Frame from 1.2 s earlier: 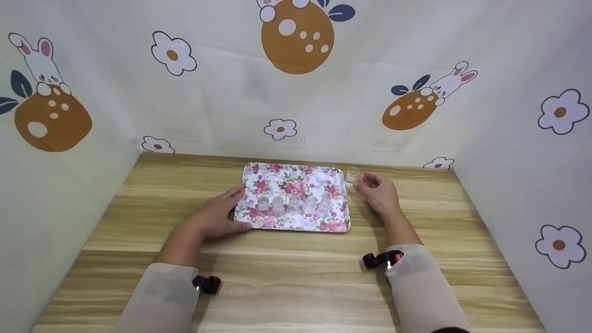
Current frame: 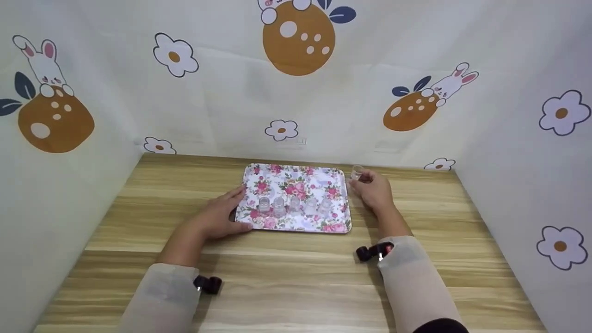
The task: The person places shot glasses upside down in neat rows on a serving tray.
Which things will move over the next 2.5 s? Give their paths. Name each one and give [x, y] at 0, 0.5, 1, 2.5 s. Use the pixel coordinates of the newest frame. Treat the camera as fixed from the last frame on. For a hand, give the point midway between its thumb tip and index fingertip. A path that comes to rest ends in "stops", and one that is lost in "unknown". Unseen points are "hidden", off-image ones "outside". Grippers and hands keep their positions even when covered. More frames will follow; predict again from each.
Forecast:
clear shot glass: [356, 173] [361, 175] [357, 186] [344, 201]
right hand: [349, 178] [352, 182] [349, 190] [337, 201]

